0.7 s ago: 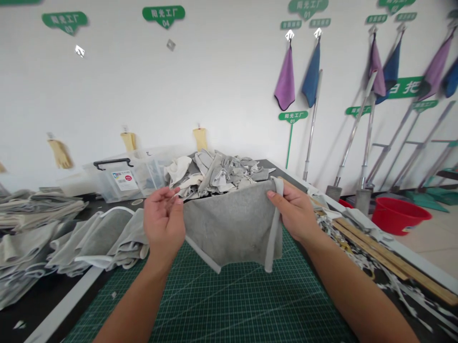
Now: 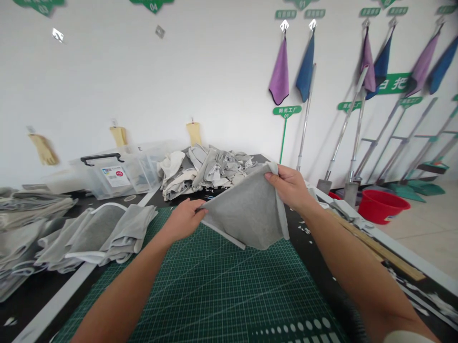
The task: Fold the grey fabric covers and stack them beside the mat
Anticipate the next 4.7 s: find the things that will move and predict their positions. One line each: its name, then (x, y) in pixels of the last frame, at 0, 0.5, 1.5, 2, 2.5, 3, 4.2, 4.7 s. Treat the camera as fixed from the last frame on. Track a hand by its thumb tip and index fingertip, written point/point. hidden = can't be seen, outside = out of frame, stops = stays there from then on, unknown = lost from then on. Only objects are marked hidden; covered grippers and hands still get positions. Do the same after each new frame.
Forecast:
grey fabric cover with white trim: (247, 212) (224, 201) (217, 216) (216, 221) (220, 239) (213, 229) (215, 235) (215, 235)
left hand: (207, 210)/(211, 210) (182, 195)/(178, 189) (167, 196)/(165, 192) (182, 194)/(176, 189) unknown
right hand: (267, 177)/(261, 177) (266, 181)/(262, 178) (255, 194)/(254, 192) (244, 198)/(242, 181) (241, 219)/(250, 198) (229, 232)/(222, 225) (229, 235)/(222, 227) (226, 239)/(222, 227)

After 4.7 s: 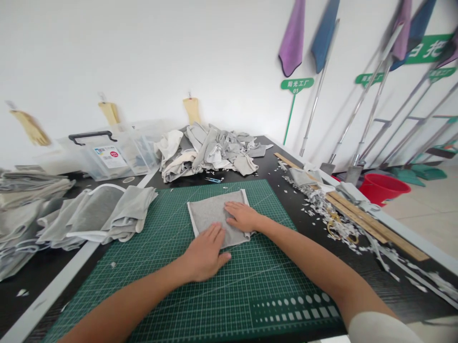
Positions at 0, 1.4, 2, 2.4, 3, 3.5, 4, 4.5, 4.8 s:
grey fabric cover with white trim: (216, 215) (216, 218) (214, 217) (214, 213) (220, 225) (215, 216) (220, 218) stops
left hand: (233, 257)/(234, 236) (248, 307)/(261, 279) (236, 264)/(235, 235) (237, 260)/(242, 237) (229, 210)/(223, 198) (245, 270)/(248, 232) (215, 215)/(211, 202) (206, 207)/(195, 197) (205, 203)/(195, 195)
right hand: (228, 220)/(223, 208) (229, 217)/(224, 209) (229, 217)/(224, 211) (230, 219)/(223, 211) (234, 210)/(227, 202) (231, 209)/(230, 202) (231, 217)/(230, 204) (230, 219)/(232, 211) (230, 219)/(234, 213)

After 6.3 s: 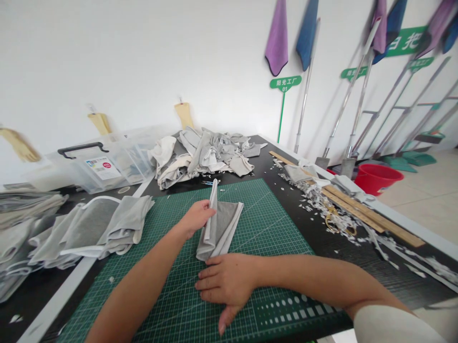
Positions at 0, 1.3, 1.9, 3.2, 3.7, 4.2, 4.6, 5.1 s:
grey fabric cover with white trim: (218, 227) (226, 227) (223, 219) (228, 221) (222, 219) (236, 188) (223, 186) (216, 186)
left hand: (217, 213)/(219, 212) (225, 216)/(229, 213) (216, 213)/(210, 203) (219, 207)/(219, 201) (217, 204)/(216, 198) (227, 211)/(229, 206) (200, 193)/(199, 191) (186, 190)/(183, 181)
right hand: (222, 338)/(209, 297) (211, 307)/(221, 282) (208, 256)/(220, 241) (234, 209)/(240, 192) (228, 203)/(224, 196) (250, 175)/(245, 172) (239, 183)/(238, 188) (236, 188)/(233, 197)

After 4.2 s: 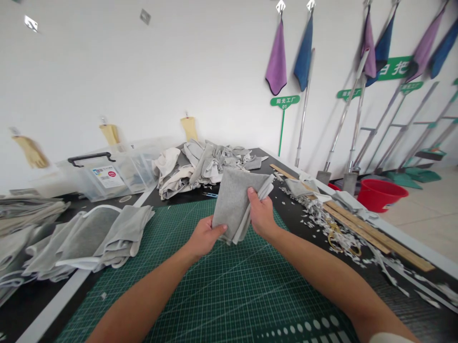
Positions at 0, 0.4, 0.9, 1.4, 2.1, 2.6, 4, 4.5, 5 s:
grey fabric cover with white trim: (237, 202) (224, 199) (217, 200) (221, 196) (210, 221) (212, 230) (233, 217) (228, 253) (116, 232)
left hand: (227, 225)/(229, 220) (201, 205)/(200, 203) (188, 202)/(185, 193) (201, 205)/(200, 199) (201, 222)/(202, 220) (203, 217)/(197, 199) (216, 227)/(222, 221) (196, 233)/(206, 220) (103, 219)/(91, 218)
right hand: (250, 190)/(245, 186) (240, 197)/(239, 201) (236, 202)/(234, 211) (238, 198)/(235, 204) (231, 220)/(228, 215) (221, 248)/(216, 231) (230, 226)/(225, 225) unknown

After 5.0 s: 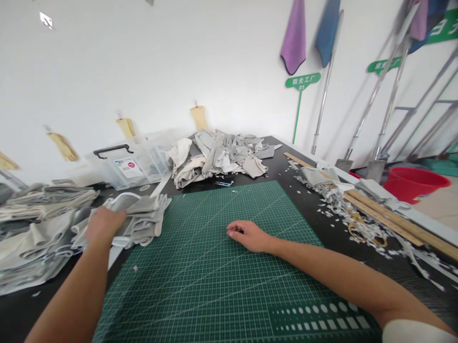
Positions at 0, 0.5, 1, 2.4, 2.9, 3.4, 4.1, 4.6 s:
grey fabric cover: (208, 157) (208, 157) (208, 157) (216, 140) (198, 126) hidden hidden hidden
left hand: (127, 205)/(118, 203) (171, 215)/(170, 210) (154, 224)/(157, 223) (204, 162)/(202, 163) (167, 160)/(163, 158) (194, 186)/(182, 178) (221, 198)/(226, 190) (232, 199)/(233, 194)

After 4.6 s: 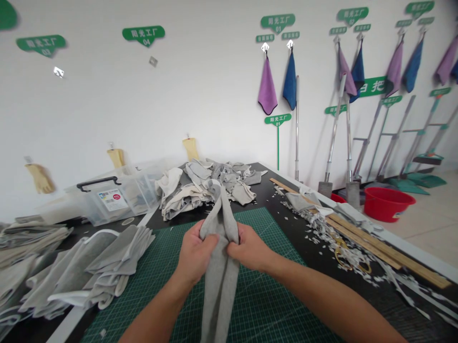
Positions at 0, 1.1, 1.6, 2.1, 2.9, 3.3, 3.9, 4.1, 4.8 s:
grey fabric cover: (220, 250) (217, 242) (210, 247) (207, 247) (207, 248) (201, 255) (206, 265) (208, 268) (213, 254)
left hand: (219, 235)/(220, 228) (205, 220)/(207, 225) (193, 215)/(197, 215) (189, 217)/(194, 217) (195, 221)/(202, 221) (191, 222)/(197, 224) (201, 225)/(202, 216) (193, 222)/(197, 215) (189, 237)/(190, 255)
right hand: (230, 246)/(220, 239) (216, 278)/(205, 252) (214, 309)/(212, 275) (218, 286)/(216, 274) (224, 260)/(215, 249) (227, 261)/(217, 266) (230, 258)/(233, 256) (228, 257)/(234, 259) (213, 284)/(209, 281)

